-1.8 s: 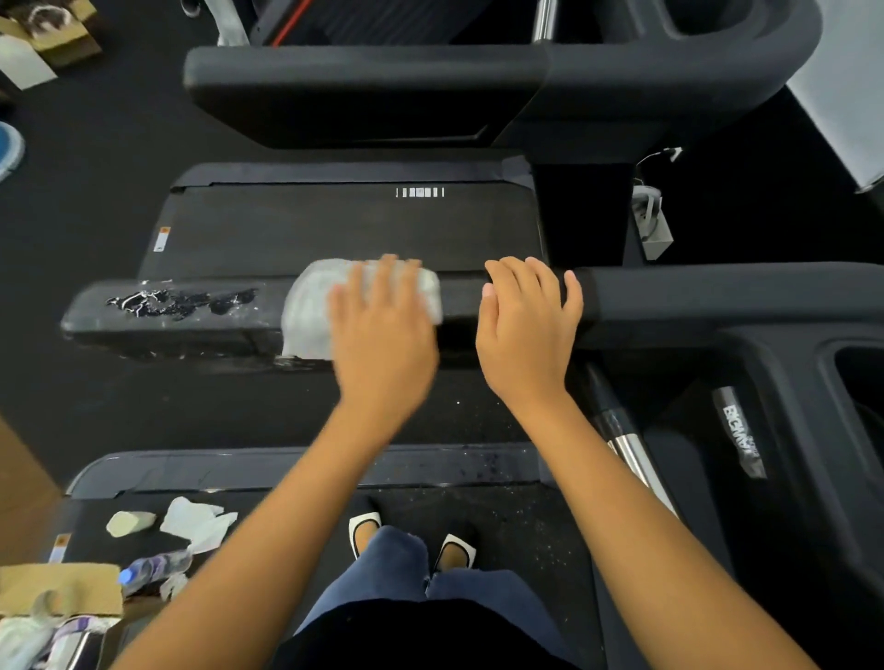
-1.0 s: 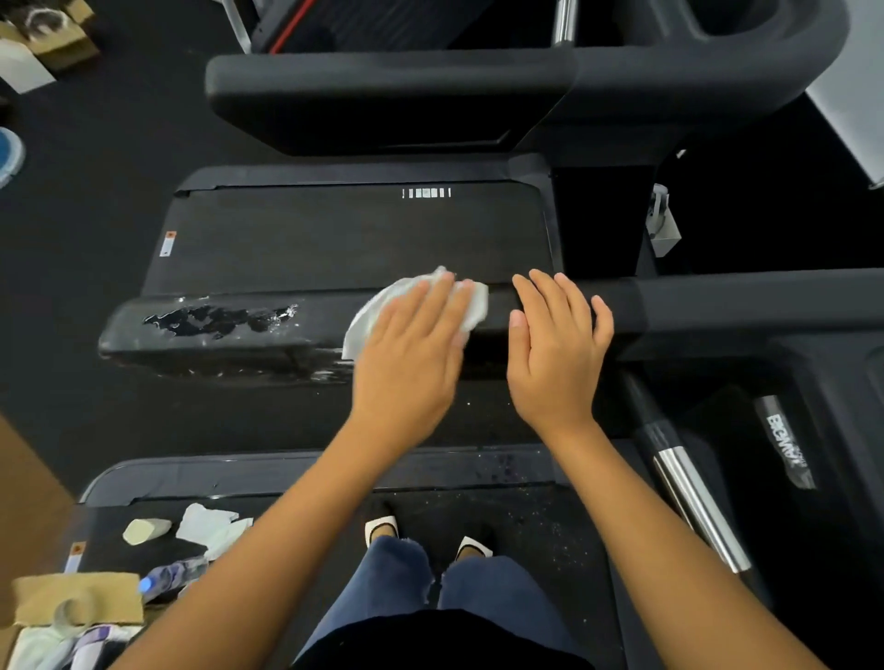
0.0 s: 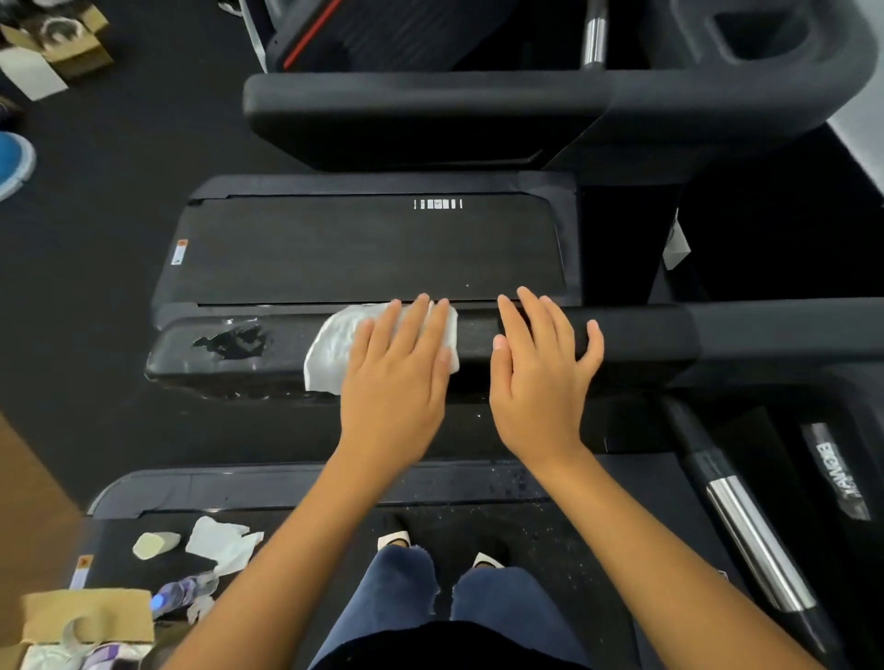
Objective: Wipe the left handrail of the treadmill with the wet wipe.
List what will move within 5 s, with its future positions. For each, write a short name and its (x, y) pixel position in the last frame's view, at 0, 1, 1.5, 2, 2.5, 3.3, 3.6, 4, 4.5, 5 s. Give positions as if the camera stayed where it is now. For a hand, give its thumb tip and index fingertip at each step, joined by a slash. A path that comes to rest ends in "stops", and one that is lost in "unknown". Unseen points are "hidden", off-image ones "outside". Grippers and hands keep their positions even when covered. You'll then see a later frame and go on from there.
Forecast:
white wet wipe: (370, 343) (315, 337) (293, 332) (211, 341) (250, 337) (298, 353) (245, 347) (197, 337) (195, 314) (180, 320)
left hand: (438, 348)/(435, 310) (342, 315)/(351, 325) (312, 310)/(326, 317) (181, 354)/(186, 315) (268, 337)/(268, 308) (329, 369)/(334, 321) (288, 344)/(288, 307) (209, 338)/(230, 310) (165, 319)/(205, 312) (161, 323)/(194, 299)
right hand: (505, 335)/(510, 297) (431, 344)/(439, 306) (433, 344)/(439, 307) (435, 344)/(443, 308) (435, 345)/(443, 308) (381, 346)/(395, 309) stops

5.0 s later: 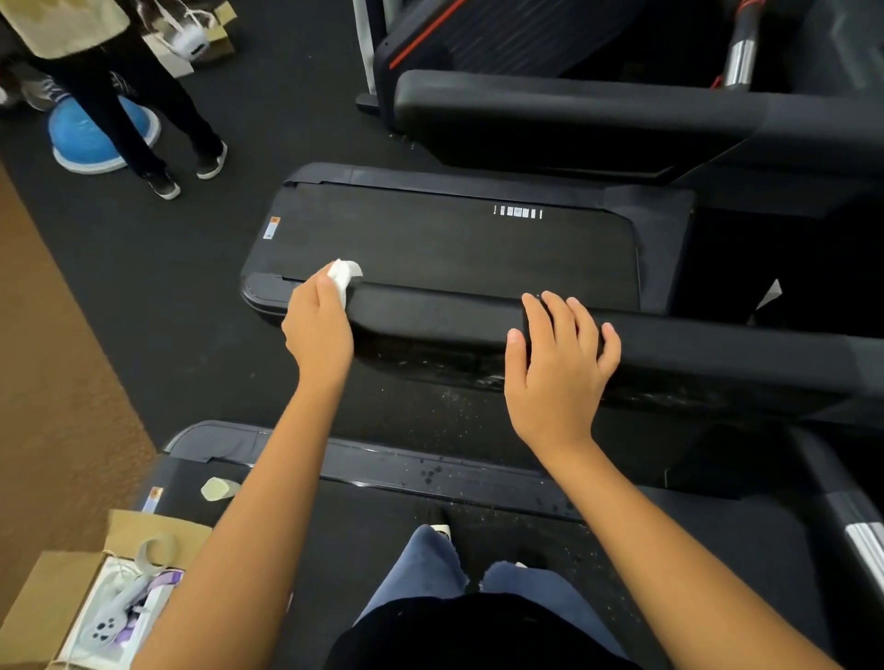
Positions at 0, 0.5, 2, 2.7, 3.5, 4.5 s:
white wet wipe: (340, 279) (331, 283) (429, 309) (447, 378) (512, 396) (482, 388)
left hand: (327, 279)/(352, 263) (307, 284)/(341, 285) (478, 314)/(478, 266) (392, 256)/(425, 273) (406, 285)/(433, 276) (408, 296)/(434, 268)
right hand: (524, 329)/(535, 298) (526, 325)/(536, 297) (525, 310)/(533, 282) (414, 313)/(484, 332) (528, 367)/(539, 405) (483, 411)/(497, 396)

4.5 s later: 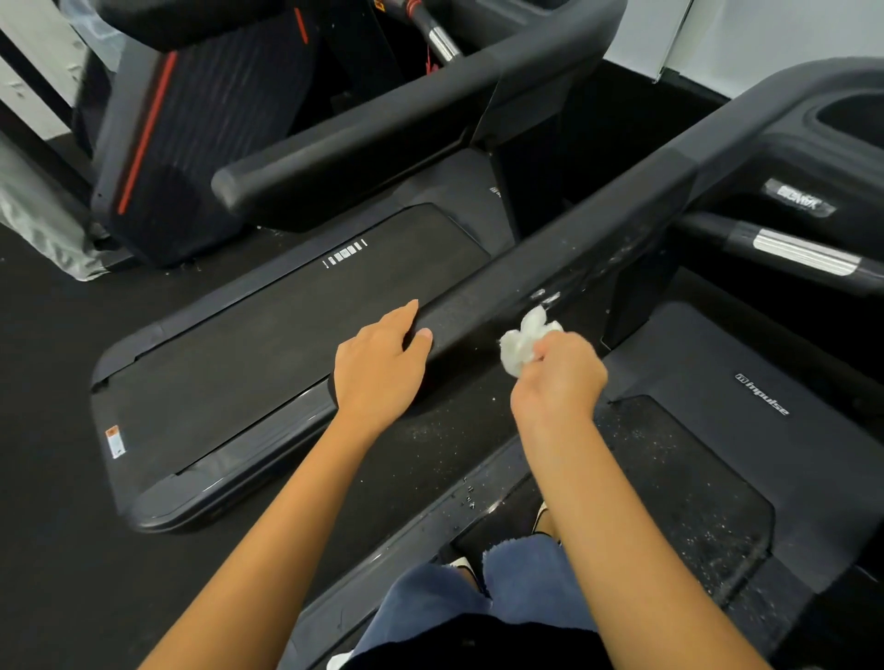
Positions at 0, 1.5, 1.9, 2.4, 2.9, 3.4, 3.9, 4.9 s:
white wet wipe: (526, 341) (409, 407) (447, 398) (521, 344) (565, 310) (537, 325) (552, 310) (631, 259)
left hand: (418, 322)/(411, 290) (421, 321)/(417, 291) (425, 318)/(420, 291) (465, 293)/(454, 268) (477, 283)/(467, 261) (490, 271)/(483, 273) (498, 254)/(497, 264) (548, 220)/(543, 232)
right hand: (543, 354)/(541, 337) (429, 396)/(427, 391) (465, 386)/(458, 385) (502, 338)/(500, 336) (506, 323)/(544, 289) (478, 339)/(528, 303) (495, 315)/(545, 284) (582, 234)/(634, 229)

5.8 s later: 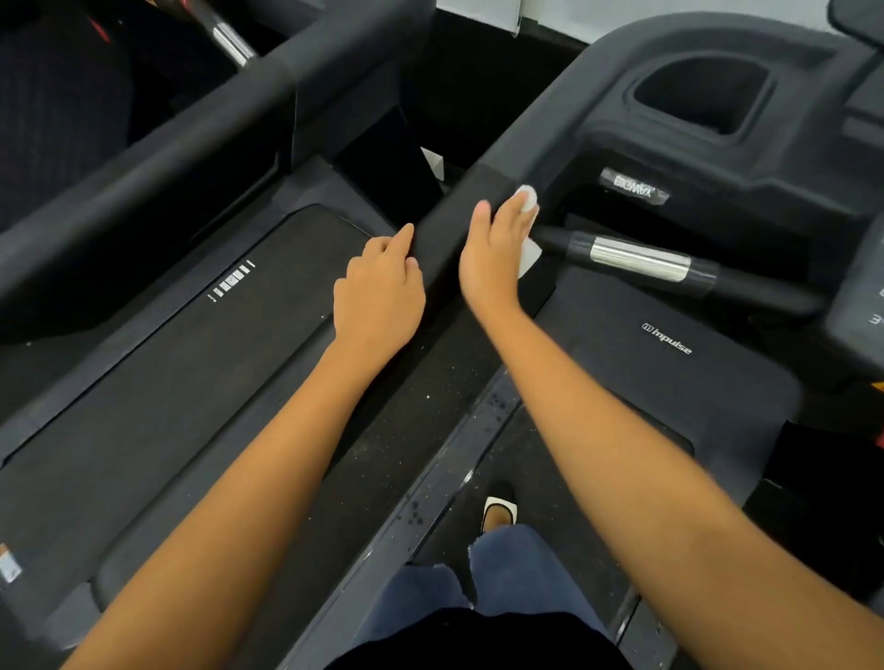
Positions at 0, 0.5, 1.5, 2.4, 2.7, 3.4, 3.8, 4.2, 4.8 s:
white wet wipe: (526, 238) (510, 263) (510, 265) (434, 348) (505, 264) (424, 372) (429, 358) (337, 467) (325, 484)
left hand: (407, 256)/(402, 219) (405, 253)/(402, 219) (408, 253)/(401, 218) (407, 253)/(402, 217) (386, 266)/(392, 231) (319, 325)/(341, 289) (292, 354)/(317, 318) (285, 380)/(299, 336) (296, 389)/(297, 336)
right hand: (487, 206)/(529, 198) (478, 212)/(480, 231) (491, 241)/(492, 247) (404, 361)/(431, 333) (479, 257)/(489, 252) (384, 357)/(391, 357) (408, 350)/(392, 360) (337, 469)/(321, 480) (344, 459)/(332, 447)

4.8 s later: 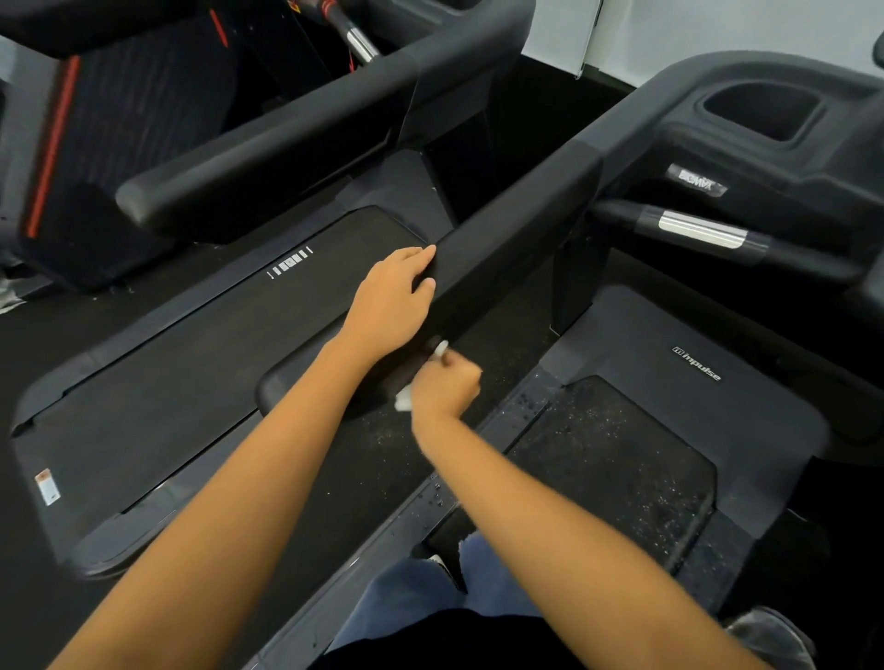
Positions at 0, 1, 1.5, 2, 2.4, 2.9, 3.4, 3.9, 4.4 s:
white wet wipe: (418, 380) (388, 410) (406, 379) (422, 326) (460, 261) (469, 254) (393, 310) (392, 331) (364, 349)
left hand: (428, 276)/(430, 239) (396, 286)/(415, 259) (397, 279)/(414, 256) (363, 261)/(374, 244) (338, 264)/(355, 252) (355, 256)/(366, 243) (337, 276)/(354, 274) (323, 318)/(341, 341) (308, 283)/(329, 304)
right hand: (438, 360)/(427, 351) (417, 398)/(405, 385) (390, 385)/(387, 366) (338, 358)/(341, 316) (390, 270)/(397, 283) (410, 262)/(417, 274) (369, 333)/(356, 307) (356, 368)/(332, 325) (281, 400)/(280, 354)

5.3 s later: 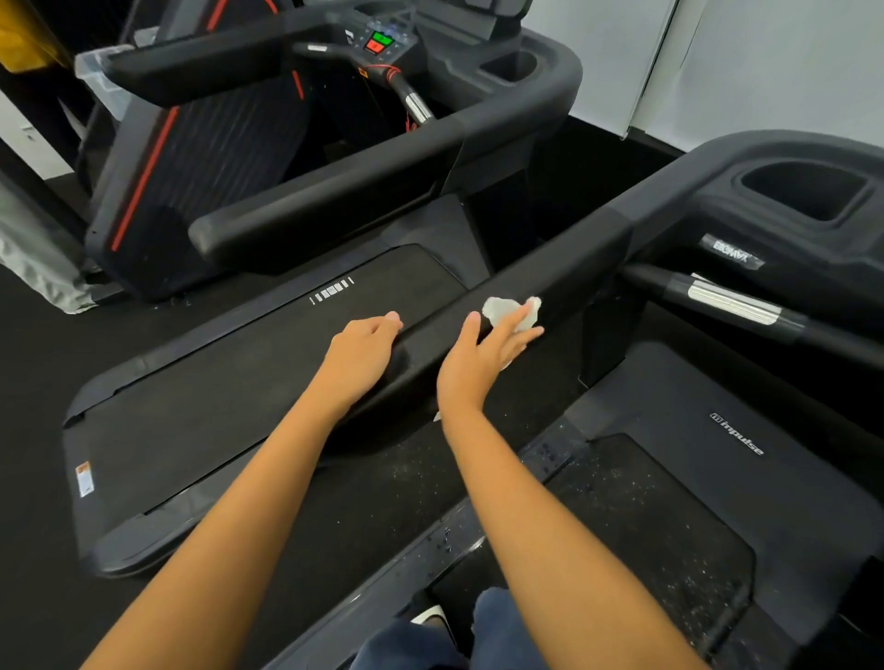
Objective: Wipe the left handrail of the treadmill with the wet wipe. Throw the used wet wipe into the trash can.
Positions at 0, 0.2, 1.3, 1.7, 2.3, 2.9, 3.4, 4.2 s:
white wet wipe: (506, 321) (416, 424) (317, 472) (310, 511) (332, 425) (383, 378) (393, 376) outside
left hand: (392, 313)/(409, 331) (382, 316)/(406, 325) (384, 333)/(393, 350) (385, 329)/(393, 349) (309, 332)/(336, 349) (369, 338)/(378, 364) (367, 348)/(380, 369) outside/(827, 215)
right hand: (474, 317)/(525, 309) (403, 393)/(449, 392) (380, 433)/(337, 426) (335, 441)/(307, 450) (283, 463)/(270, 412) (383, 396)/(358, 361) (393, 408)/(379, 359) outside

